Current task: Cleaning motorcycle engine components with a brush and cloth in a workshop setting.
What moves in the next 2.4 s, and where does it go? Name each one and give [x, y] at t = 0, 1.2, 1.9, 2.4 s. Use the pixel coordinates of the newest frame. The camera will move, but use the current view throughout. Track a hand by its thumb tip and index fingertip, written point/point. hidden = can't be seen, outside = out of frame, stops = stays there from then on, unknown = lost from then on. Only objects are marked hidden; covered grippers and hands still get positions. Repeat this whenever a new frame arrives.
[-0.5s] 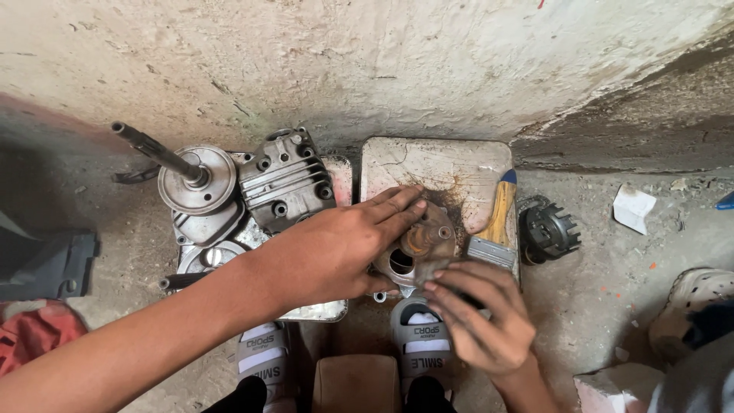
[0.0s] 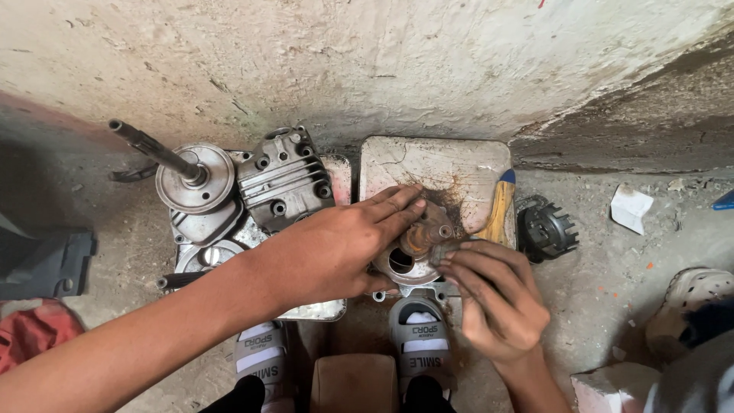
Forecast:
small gray scouring pad: [443, 252] [441, 257] [442, 253] [426, 266]
right hand: [459, 278]/[451, 263] [437, 291]/[436, 280] [448, 283]/[442, 273] [419, 293]/[431, 282]

